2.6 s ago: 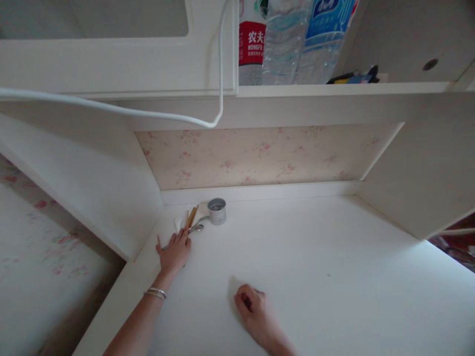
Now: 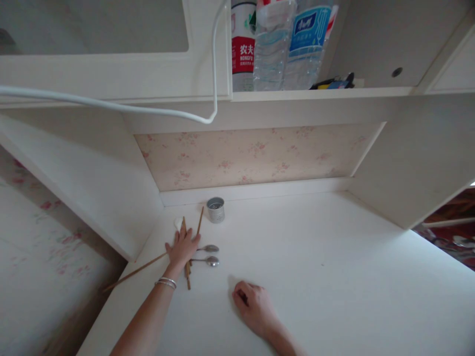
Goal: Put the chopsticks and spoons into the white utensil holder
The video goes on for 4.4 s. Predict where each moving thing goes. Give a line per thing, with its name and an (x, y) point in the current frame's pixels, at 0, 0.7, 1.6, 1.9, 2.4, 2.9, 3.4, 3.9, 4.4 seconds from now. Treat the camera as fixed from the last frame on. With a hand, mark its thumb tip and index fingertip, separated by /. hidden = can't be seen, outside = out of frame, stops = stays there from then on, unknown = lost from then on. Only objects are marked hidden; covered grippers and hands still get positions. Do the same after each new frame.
white utensil holder: (215, 209) (215, 209) (215, 210) (222, 211) (265, 253) (269, 259) stops
light wooden chopstick: hidden hidden hidden hidden (205, 280) (205, 280) (205, 280) (207, 279) (210, 295)
brown wooden chopstick: (137, 270) (148, 275) (149, 285) stops
dark wooden chopstick: (200, 223) (204, 246) (210, 252) (211, 258) stops
bunch of wooden chopsticks: (186, 259) (194, 281) (201, 266) (202, 288) stops
white ceramic spoon: (177, 224) (186, 244) (192, 250) stops
oval metal spoon: (207, 248) (219, 275) (232, 285) (229, 284) stops
round metal spoon: (207, 261) (222, 281) (233, 291) (228, 301) stops
left hand: (198, 234)/(192, 229) (202, 261)/(202, 250) (210, 272)/(208, 260) (207, 270)/(207, 260) (192, 299)/(193, 287) (192, 314)/(193, 308) (203, 323)/(202, 337) (208, 315)/(206, 330) (218, 331)/(220, 339)
right hand: (237, 292)/(235, 298) (236, 295)/(235, 301) (215, 216)/(218, 210) (227, 215)/(224, 213) (276, 263)/(272, 259) (279, 272)/(274, 262) (291, 295)/(292, 295) (286, 295)/(284, 296) (263, 312)/(261, 315)

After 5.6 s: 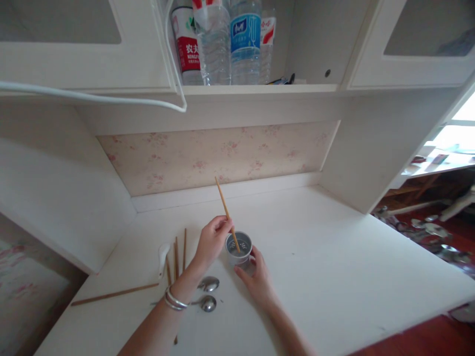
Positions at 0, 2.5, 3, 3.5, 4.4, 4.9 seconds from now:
white utensil holder: (239, 249) (237, 258) stops
light wooden chopstick: (227, 214) (237, 233) (239, 233) (240, 233) (241, 235) (237, 235)
brown wooden chopstick: hidden (103, 297) (102, 296) (222, 239) (244, 237) (241, 236)
left hand: (233, 221)/(234, 222) (246, 274)/(234, 247) (247, 273)/(235, 246) (245, 270)/(238, 244) (247, 275)/(236, 246) (247, 275)/(236, 246)
right hand: (239, 267)/(248, 245) (114, 310)/(126, 288) (116, 304)/(121, 292) (229, 225)/(243, 224) (241, 227)/(241, 225) (238, 227)/(236, 223)

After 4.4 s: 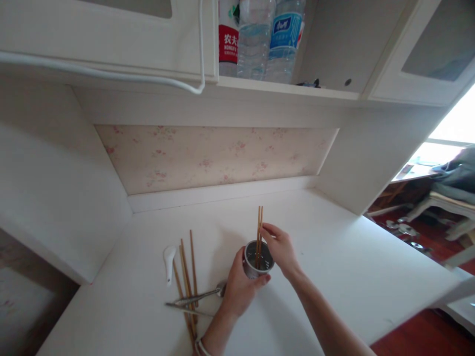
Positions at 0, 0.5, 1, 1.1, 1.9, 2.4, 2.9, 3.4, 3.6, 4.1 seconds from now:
dark wooden chopstick: (194, 266) (194, 266) (194, 266) (194, 266) (194, 266) (194, 261) (199, 220) (235, 209) (247, 220) (253, 231)
left hand: (270, 276)/(253, 247) (270, 277)/(254, 247) (270, 275)/(253, 247) (270, 276)/(253, 246) (246, 278)/(247, 247) (196, 254)/(191, 258) (198, 218)/(197, 221) (235, 207)/(235, 212) (246, 217)/(247, 223) (253, 235)/(254, 242)
right hand: (260, 227)/(257, 226) (256, 227)/(253, 224) (257, 228)/(253, 224) (261, 232)/(257, 223) (251, 271)/(256, 248) (251, 270)/(255, 247) stops

